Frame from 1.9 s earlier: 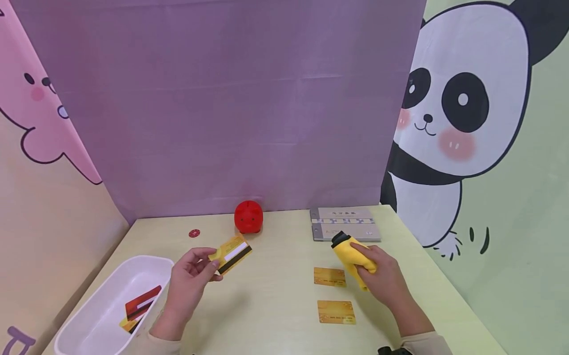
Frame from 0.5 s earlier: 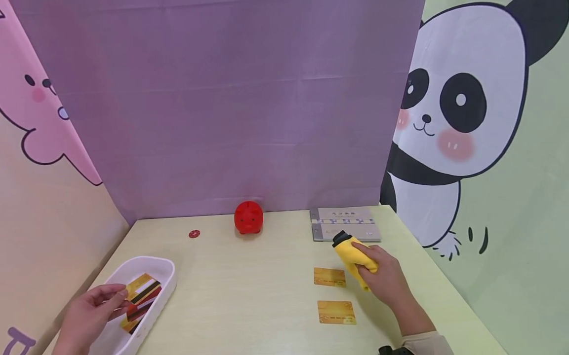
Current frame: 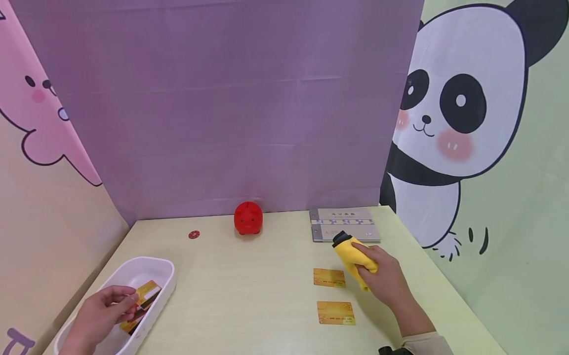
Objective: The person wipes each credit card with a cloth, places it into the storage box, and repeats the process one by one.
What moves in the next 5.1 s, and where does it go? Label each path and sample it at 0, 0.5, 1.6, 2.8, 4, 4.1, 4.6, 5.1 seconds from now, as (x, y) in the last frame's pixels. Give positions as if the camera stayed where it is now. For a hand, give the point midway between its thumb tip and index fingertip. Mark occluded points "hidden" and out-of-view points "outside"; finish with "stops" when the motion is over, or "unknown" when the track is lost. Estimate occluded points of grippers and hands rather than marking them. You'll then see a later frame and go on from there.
yellow cloth with black edge: (354, 256) (355, 257) (376, 256) (391, 257) stops
gold credit card: (146, 294) (144, 306) stops
gold credit card: (329, 278) (329, 278) (329, 278) (329, 278) (329, 278) (329, 278) (331, 281) (320, 265)
left hand: (155, 293) (153, 289) (228, 252) (315, 262) (336, 276) (335, 276) (334, 277) (327, 264)
right hand: (363, 251) (364, 250) (384, 250) (400, 248) stops

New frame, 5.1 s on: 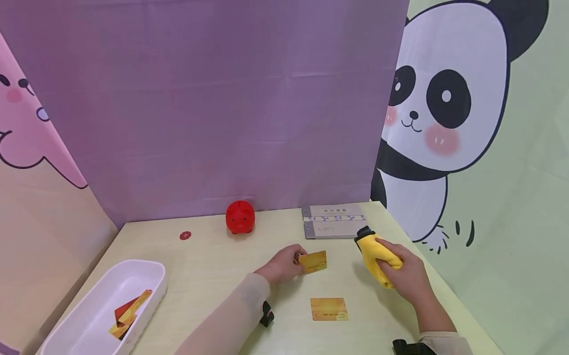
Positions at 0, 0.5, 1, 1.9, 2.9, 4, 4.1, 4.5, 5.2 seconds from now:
yellow cloth with black edge: (376, 254) (363, 254) (342, 251) (298, 267) (297, 267) (314, 260) stops
gold credit card: (312, 261) (300, 252) (280, 260) (270, 271) (277, 275) (273, 271) stops
left hand: (317, 261) (300, 245) (279, 254) (270, 264) (276, 267) (271, 263) (270, 263) (268, 265) (269, 268)
right hand: (384, 246) (371, 246) (351, 246) (309, 265) (309, 267) (326, 259) stops

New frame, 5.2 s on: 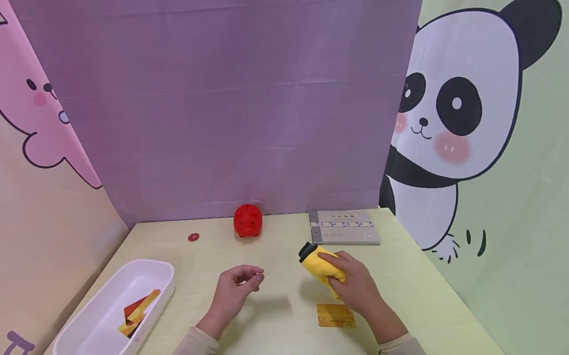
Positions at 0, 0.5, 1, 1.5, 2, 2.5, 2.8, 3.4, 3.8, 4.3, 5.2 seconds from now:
yellow cloth with black edge: (321, 264) (321, 264) (318, 262) (306, 267) (292, 274) (299, 269) (289, 276) (298, 268) (311, 260) (333, 257) (350, 256)
gold credit card: (275, 273) (275, 279) (273, 274) (274, 275) (276, 279) (271, 274) (270, 275) (278, 280) (275, 276) (270, 271) (245, 255)
left hand: (275, 271) (275, 268) (274, 266) (274, 267) (279, 269) (275, 267) (275, 267) (279, 271) (274, 267) (269, 264) (245, 255)
right hand: (333, 262) (333, 262) (331, 260) (317, 267) (306, 275) (310, 272) (302, 279) (311, 269) (324, 261) (343, 254) (360, 250)

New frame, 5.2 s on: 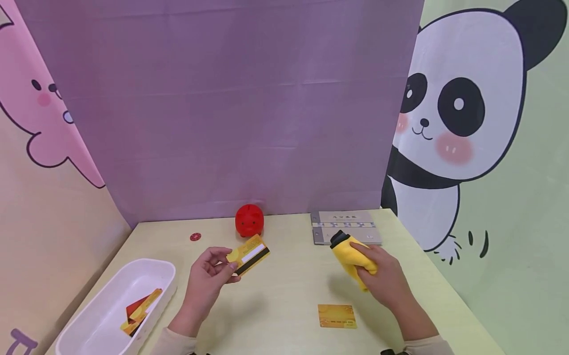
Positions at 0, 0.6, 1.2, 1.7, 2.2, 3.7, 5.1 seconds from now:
yellow cloth with black edge: (351, 256) (355, 258) (354, 257) (354, 258) (355, 258) (377, 265) (388, 267)
gold credit card: (248, 255) (201, 259) (152, 271) (140, 287) (142, 302) (146, 306) (146, 306)
left hand: (248, 256) (204, 261) (160, 270) (149, 285) (155, 290) (269, 271) (336, 303)
right hand: (362, 251) (364, 251) (364, 252) (364, 253) (364, 253) (386, 259) (397, 259)

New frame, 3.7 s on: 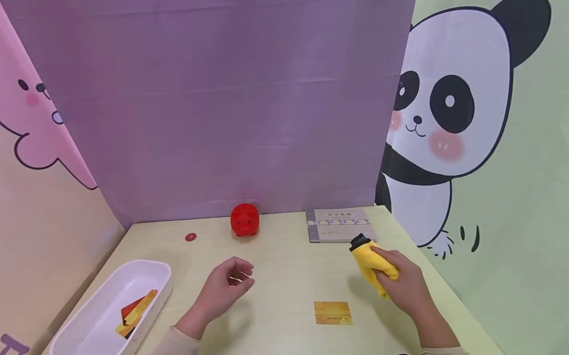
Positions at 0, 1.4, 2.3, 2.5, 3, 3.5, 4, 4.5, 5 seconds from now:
yellow cloth with black edge: (372, 261) (382, 263) (381, 264) (381, 264) (379, 265) (361, 266) (336, 258) (313, 262) (301, 270)
gold credit card: (333, 313) (333, 313) (331, 313) (329, 312) (318, 301) (290, 291) (273, 280) stops
left hand: (265, 270) (332, 300) (332, 308) (330, 305) (320, 287) (293, 276) (273, 269) stops
right hand: (381, 256) (391, 255) (389, 257) (389, 257) (387, 257) (369, 260) (345, 254) (325, 259) (313, 270)

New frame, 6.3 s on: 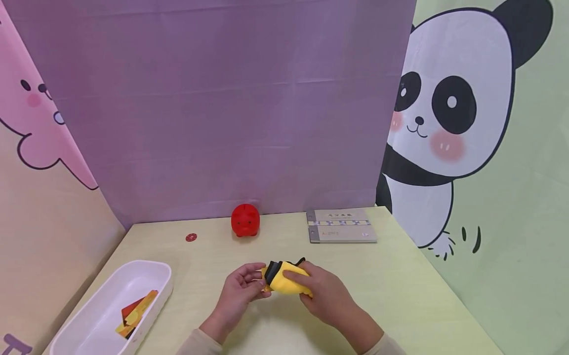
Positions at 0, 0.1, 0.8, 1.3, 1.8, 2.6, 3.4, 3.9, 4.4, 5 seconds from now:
yellow cloth with black edge: (288, 277) (288, 277) (309, 265) (311, 265) (312, 265) (309, 266) (288, 273) (296, 270) (289, 274) (311, 259)
left hand: (277, 270) (279, 271) (273, 269) (270, 269) (272, 271) (269, 267) (279, 270) (275, 268) (277, 270) (266, 267)
right hand: (303, 280) (303, 279) (323, 266) (324, 266) (325, 265) (322, 267) (302, 275) (310, 272) (302, 275) (324, 261)

